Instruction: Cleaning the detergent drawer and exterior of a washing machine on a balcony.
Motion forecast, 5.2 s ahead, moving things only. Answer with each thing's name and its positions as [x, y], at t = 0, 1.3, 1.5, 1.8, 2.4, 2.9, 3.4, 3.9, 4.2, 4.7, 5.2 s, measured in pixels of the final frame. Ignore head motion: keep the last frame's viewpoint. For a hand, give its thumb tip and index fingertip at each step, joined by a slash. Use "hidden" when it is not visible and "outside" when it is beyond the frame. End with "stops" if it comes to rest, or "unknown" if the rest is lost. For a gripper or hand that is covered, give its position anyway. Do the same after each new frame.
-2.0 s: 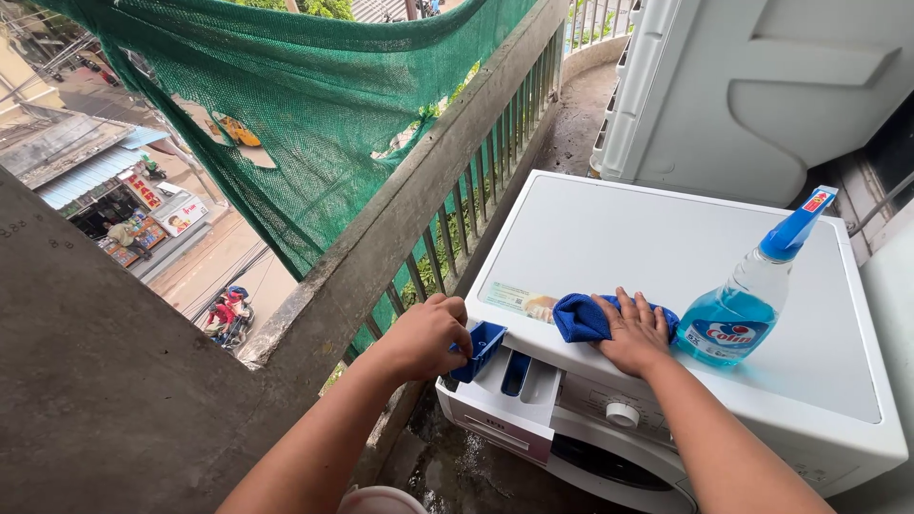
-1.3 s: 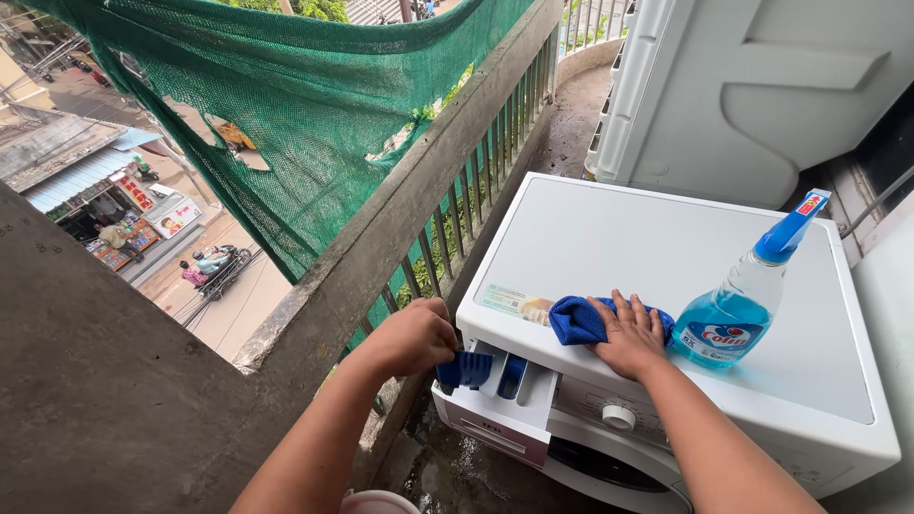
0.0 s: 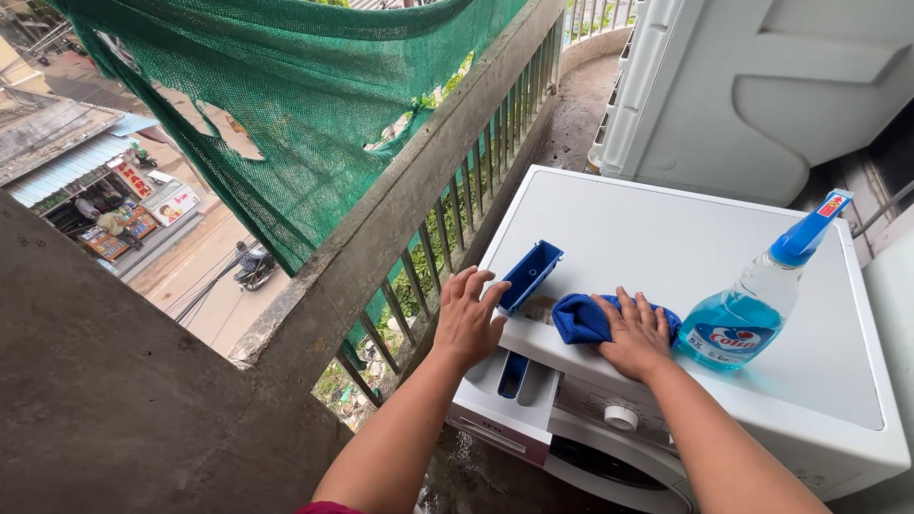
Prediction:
blue cleaning cloth: [588, 318] [544, 373] [564, 377] [522, 373] [535, 376] [500, 385] [508, 385] [520, 378] [532, 377] [563, 392] [570, 427]
left hand: [501, 319]/[508, 287] [478, 424]/[447, 334] [481, 424]/[447, 333] [476, 420]/[440, 330] [476, 412]/[459, 318] [472, 375]/[474, 310] [478, 362]/[475, 310] [474, 361]/[475, 312] [471, 375]/[476, 314] [474, 370]/[474, 313] [480, 357]/[477, 313]
right hand: [603, 348]/[595, 297] [502, 397]/[485, 400] [525, 407]/[507, 408] [475, 397]/[466, 378] [490, 380]/[482, 369] [509, 408]/[492, 383] [528, 410]/[503, 388] [538, 405]/[516, 382] [547, 408]/[525, 384] [585, 403]/[565, 385] [557, 366]/[573, 360]

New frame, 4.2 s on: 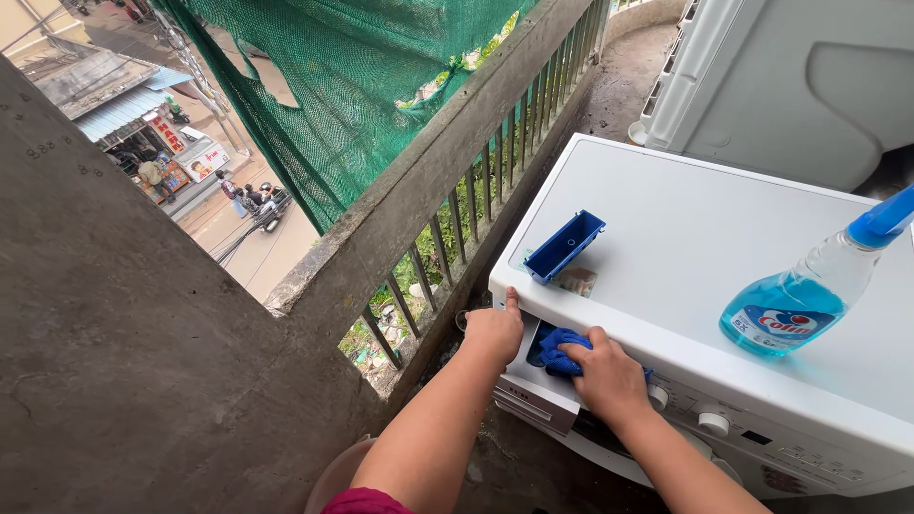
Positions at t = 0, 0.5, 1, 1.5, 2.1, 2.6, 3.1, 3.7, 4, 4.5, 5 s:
blue cleaning cloth: [563, 353] [596, 369] [605, 403] [595, 369] [598, 371] [583, 354] [584, 357] [599, 367] [636, 391] [615, 436] [594, 445]
left hand: [499, 347]/[507, 286] [503, 342]/[506, 285] [509, 329]/[508, 285] [503, 346]/[508, 284] [484, 348]/[514, 288] [500, 328]/[513, 285] [500, 325]/[513, 287] [492, 329]/[514, 288] [488, 333]/[515, 286] [505, 340]/[533, 287] [514, 316]/[537, 288]
right hand: [577, 384]/[555, 359] [618, 381]/[597, 362] [596, 341]/[613, 336] [558, 392]/[535, 377] [563, 384]/[530, 379] [530, 367]/[509, 361] [527, 366]/[513, 360] [561, 379]/[533, 375] [605, 399]/[569, 391] [598, 382]/[569, 365] [550, 380]/[538, 362]

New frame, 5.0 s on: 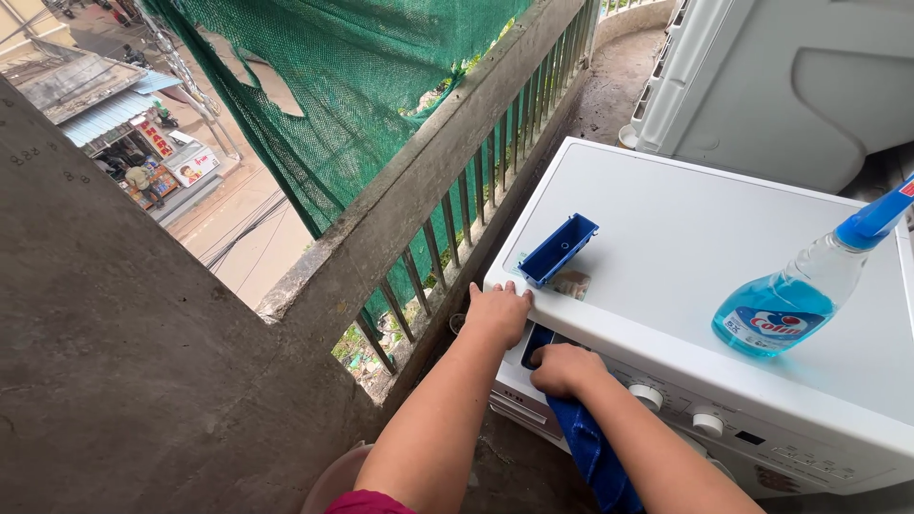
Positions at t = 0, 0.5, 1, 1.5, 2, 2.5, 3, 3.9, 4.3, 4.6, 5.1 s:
blue cleaning cloth: [588, 443] [581, 440] [577, 449] [574, 445] [568, 442] [593, 370] [597, 374] [560, 364] [567, 363] [585, 419] [570, 380]
left hand: [507, 316]/[529, 288] [512, 313]/[529, 289] [511, 316]/[529, 290] [512, 400]/[524, 303] [485, 399]/[496, 367] [484, 399]/[497, 365] [479, 402]/[493, 368] [490, 404]/[486, 380] [496, 380]/[508, 316] [491, 383]/[505, 320] [496, 371]/[520, 296]
right hand: [543, 379]/[532, 362] [536, 380]/[534, 369] [533, 395]/[530, 373] [521, 389]/[528, 373] [526, 387]/[525, 373] [523, 378]/[522, 346] [551, 389]/[531, 370] [550, 367]/[559, 358] [533, 394]/[552, 360] [537, 375]/[554, 370] [546, 391]/[545, 379]

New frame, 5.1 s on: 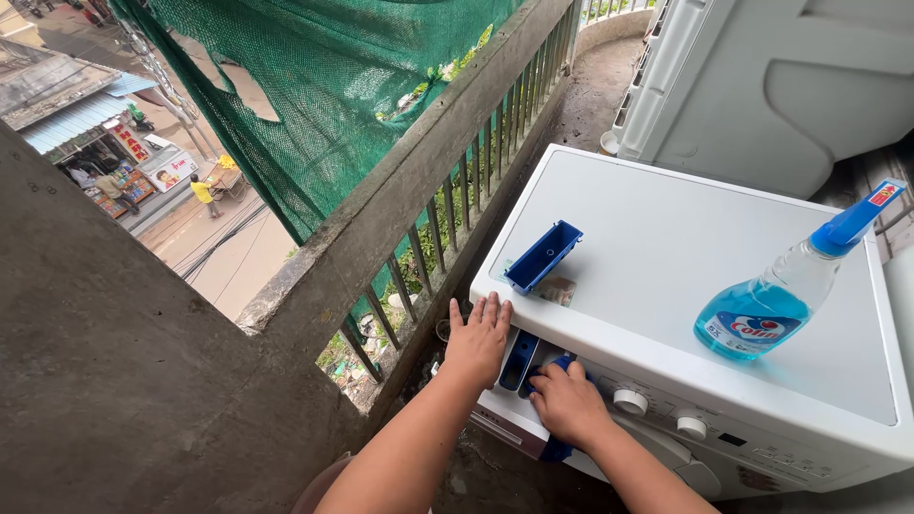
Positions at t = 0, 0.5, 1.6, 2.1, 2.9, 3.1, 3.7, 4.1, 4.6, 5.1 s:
blue cleaning cloth: [557, 385] [570, 420] [579, 434] [539, 356] [532, 382] [542, 415] [562, 443] [565, 435] [565, 398] [540, 398]
left hand: [484, 378]/[506, 302] [491, 333]/[498, 319] [496, 322]/[499, 321] [495, 324]/[500, 317] [494, 322]/[501, 317] [494, 322]/[502, 318] [496, 325]/[502, 316] [498, 327]/[504, 315] [494, 322]/[502, 314] [491, 322]/[500, 311]
right hand: [533, 397]/[532, 385] [542, 379]/[540, 375] [560, 387]/[533, 368] [529, 398]/[540, 374] [530, 406]/[543, 385] [527, 393]/[546, 380] [528, 388]/[544, 377] [542, 395]/[540, 392] [505, 410]/[483, 401] [547, 410]/[520, 416]

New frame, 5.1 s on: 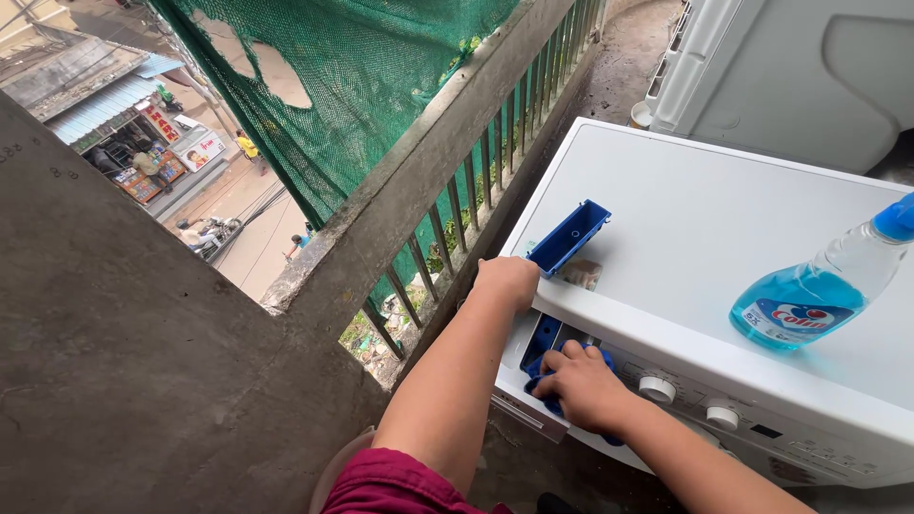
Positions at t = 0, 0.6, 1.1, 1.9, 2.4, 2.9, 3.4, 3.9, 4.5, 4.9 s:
blue cleaning cloth: [560, 383] [575, 388] [604, 432] [607, 373] [603, 364] [600, 359] [602, 361] [594, 363] [585, 371] [573, 376]
right hand: [567, 395]/[539, 400] [562, 398]/[536, 398] [608, 377]/[593, 362] [554, 393]/[535, 376] [554, 376]/[534, 373] [527, 381]/[539, 378] [537, 387]/[542, 371] [524, 389]/[520, 384] [507, 408]/[500, 387] [581, 302]/[574, 287]

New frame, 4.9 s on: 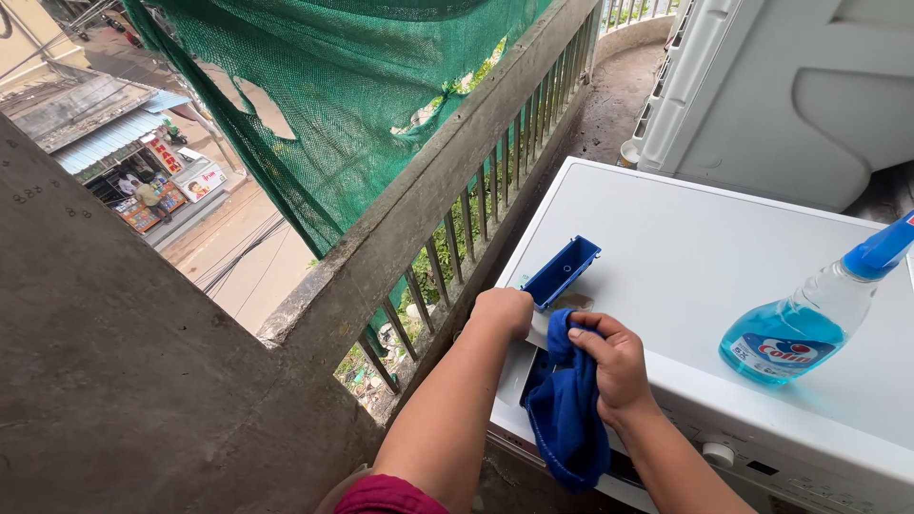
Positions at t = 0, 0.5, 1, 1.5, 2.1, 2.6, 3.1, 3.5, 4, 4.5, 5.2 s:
blue cleaning cloth: [567, 405] [528, 385] [546, 408] [527, 402] [533, 408] [532, 410] [535, 409] [540, 413] [535, 417] [537, 415] [513, 420]
left hand: [513, 323]/[518, 319] [526, 306]/[507, 277] [547, 383]/[528, 360] [497, 343]/[513, 335] [502, 354]/[497, 351] [500, 363]/[495, 356] [498, 373]/[500, 366] [548, 379]/[514, 344] [570, 369]/[541, 328] [562, 373]/[541, 345] [538, 399]/[508, 379]
right hand: [575, 332]/[567, 317] [553, 302]/[538, 289] [586, 324]/[587, 321] [585, 325]/[587, 321] [585, 325]/[587, 318] [585, 324]/[586, 318] [588, 326]/[587, 318] [588, 325]/[587, 317] stops

